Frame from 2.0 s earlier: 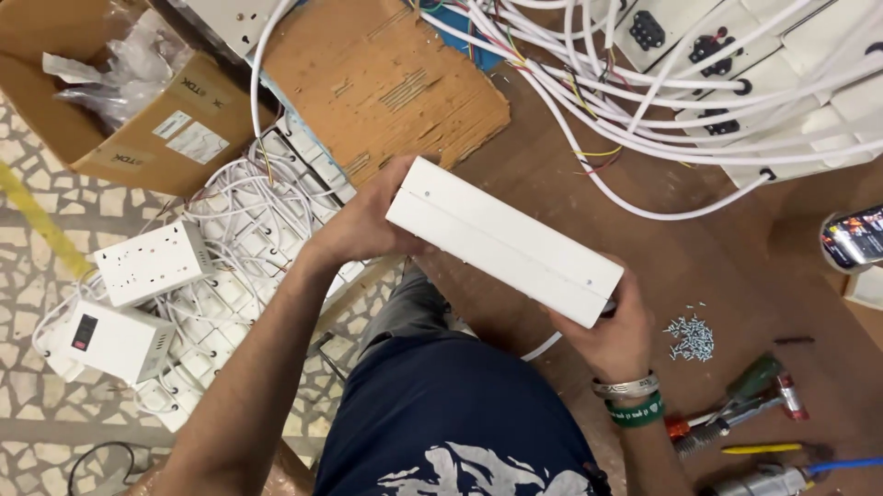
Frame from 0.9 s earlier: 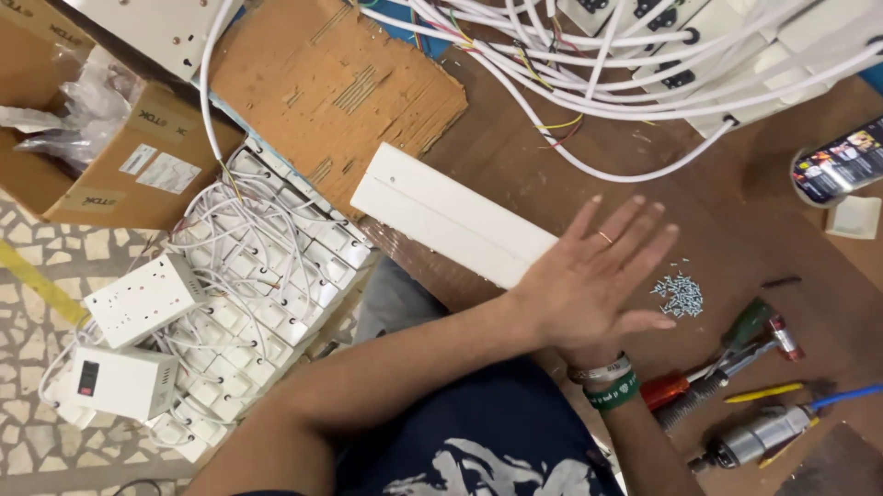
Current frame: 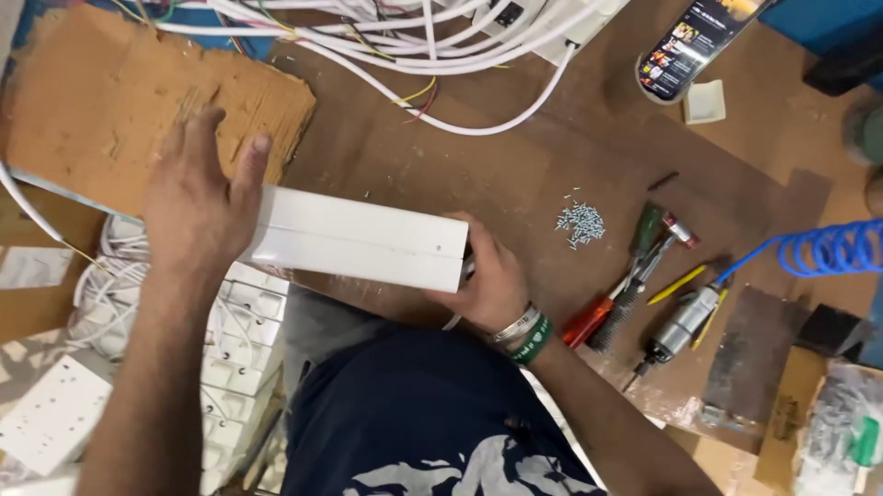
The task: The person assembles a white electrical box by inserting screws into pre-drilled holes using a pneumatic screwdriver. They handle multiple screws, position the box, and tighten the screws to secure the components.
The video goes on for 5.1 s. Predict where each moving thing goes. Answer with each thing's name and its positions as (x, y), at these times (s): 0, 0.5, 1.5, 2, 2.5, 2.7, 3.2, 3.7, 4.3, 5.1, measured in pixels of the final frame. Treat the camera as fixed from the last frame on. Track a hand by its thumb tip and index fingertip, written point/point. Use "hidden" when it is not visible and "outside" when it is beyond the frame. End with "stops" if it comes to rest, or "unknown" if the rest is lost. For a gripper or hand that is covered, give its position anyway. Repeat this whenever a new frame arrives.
white electrical box with cable: (352, 240) (343, 288) (346, 242) (373, 238) (372, 242) (377, 240) (438, 255) (588, 328) (496, 323) (432, 401)
left hand: (267, 148)/(224, 115) (217, 251)/(238, 259) (305, 187)/(282, 153) (314, 157)/(295, 148) (309, 160)/(291, 154) (309, 159)/(292, 153) (298, 136)/(304, 143) (482, 281)/(488, 212) (293, 230)/(377, 185) (430, 183)/(461, 193)
right hand: (416, 287)/(452, 210) (461, 347)/(462, 316) (472, 316)/(492, 245) (484, 354)/(481, 340) (457, 326)/(501, 255) (436, 299)/(475, 245) (466, 317)/(512, 251) (486, 331)/(540, 251) (448, 327)/(509, 248) (449, 409)/(520, 281)

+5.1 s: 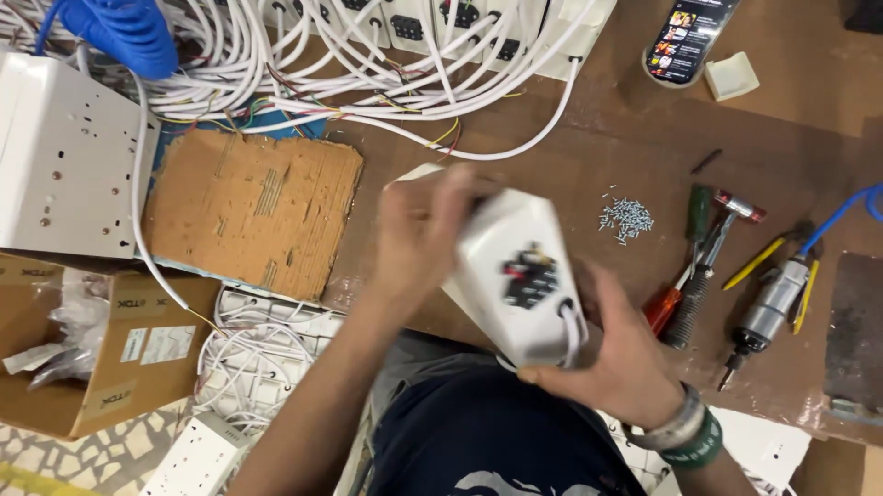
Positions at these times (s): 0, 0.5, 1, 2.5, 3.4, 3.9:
white electrical box with cable: (497, 269) (557, 269) (532, 274) (445, 187) stops
left hand: (471, 176)/(496, 183) (520, 326)/(511, 271) (412, 247)/(406, 237) (527, 320)/(521, 304) (523, 304)/(518, 280) (507, 297)/(496, 283)
right hand: (528, 380)/(567, 258) (592, 333)/(609, 304) (600, 316)/(598, 298) (520, 331)/(529, 299) (609, 246)/(614, 241) (608, 243)/(609, 231)

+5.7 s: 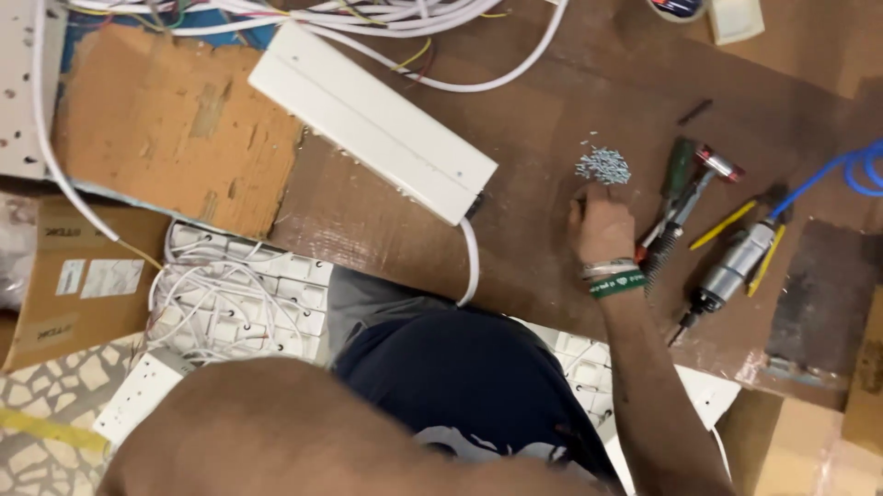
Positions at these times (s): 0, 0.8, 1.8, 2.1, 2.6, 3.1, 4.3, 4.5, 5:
left hand: (852, 475)/(874, 405) (465, 256)/(458, 249) (464, 251)/(458, 245) (486, 252)/(480, 237) (497, 261)/(492, 246) (533, 275)/(532, 265) (534, 224)/(545, 211) (538, 222)/(548, 213) (513, 190)/(539, 191)
right hand: (574, 210)/(580, 202) (580, 197)/(585, 191) (580, 178)/(581, 170) (569, 183)/(575, 179) (558, 190)/(564, 182) (573, 197)/(573, 179) (575, 183)/(576, 170) (579, 166)/(576, 154) (574, 164)/(575, 155)

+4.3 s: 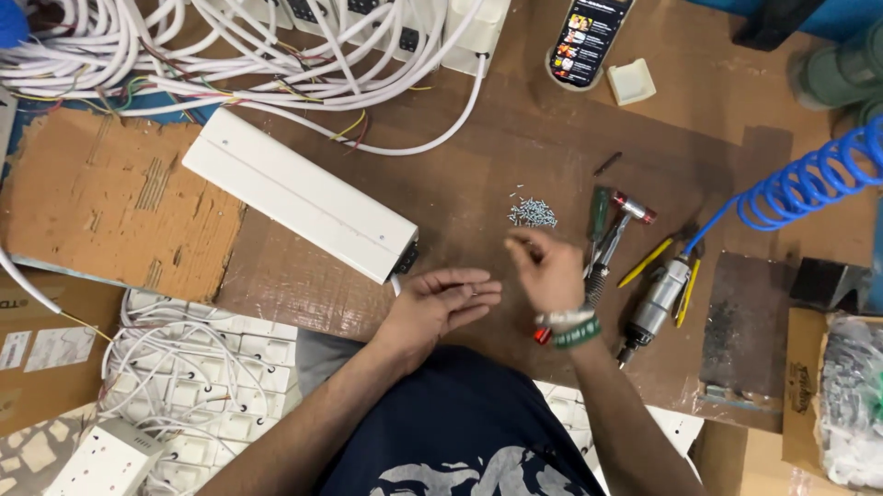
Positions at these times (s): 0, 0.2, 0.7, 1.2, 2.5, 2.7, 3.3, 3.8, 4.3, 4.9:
left hand: (471, 290)/(483, 277) (473, 290)/(484, 279) (448, 261)/(475, 257) (467, 289)/(483, 265) (465, 321)/(470, 303) (466, 325)/(467, 306) (464, 326)/(464, 308) (464, 327)/(468, 308) (465, 326)/(470, 306) (398, 253)/(405, 239)
right hand: (510, 247)/(510, 235) (517, 227)/(514, 217) (504, 232)/(504, 223) (508, 258)/(500, 248) (541, 239)/(534, 227) (513, 235)/(511, 225) (503, 239)/(499, 232) (514, 245)/(508, 234) (499, 260)/(492, 240) (493, 254)/(490, 245)

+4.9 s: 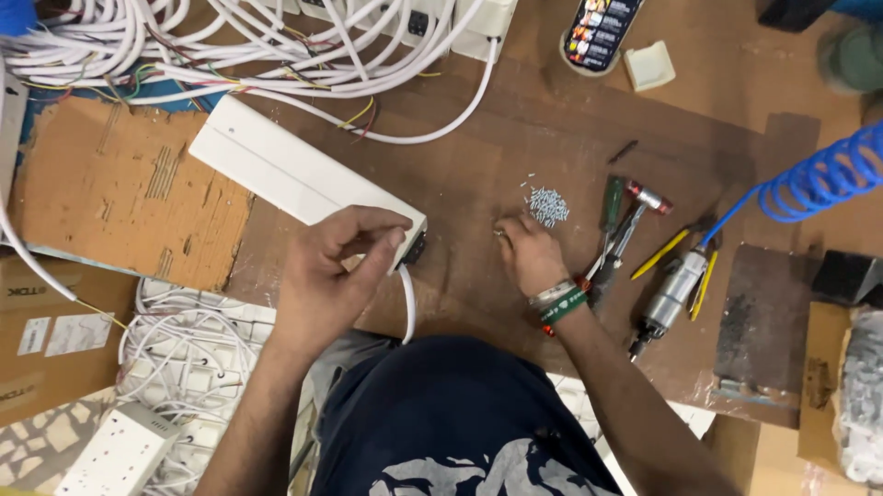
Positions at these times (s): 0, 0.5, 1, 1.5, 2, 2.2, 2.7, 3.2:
left hand: (398, 240)/(405, 226) (420, 242)/(425, 232) (439, 320)/(442, 302) (437, 326)/(445, 311) (410, 308)/(410, 298) (402, 300)/(398, 289) (399, 290)/(396, 277) (400, 284)/(396, 271)
right hand: (500, 241)/(497, 232) (513, 261)/(517, 253) (492, 298)/(484, 287) (456, 330)/(456, 320) (551, 240)/(559, 226) (569, 220)/(577, 208) (559, 222)/(561, 214) (557, 222)/(557, 216)

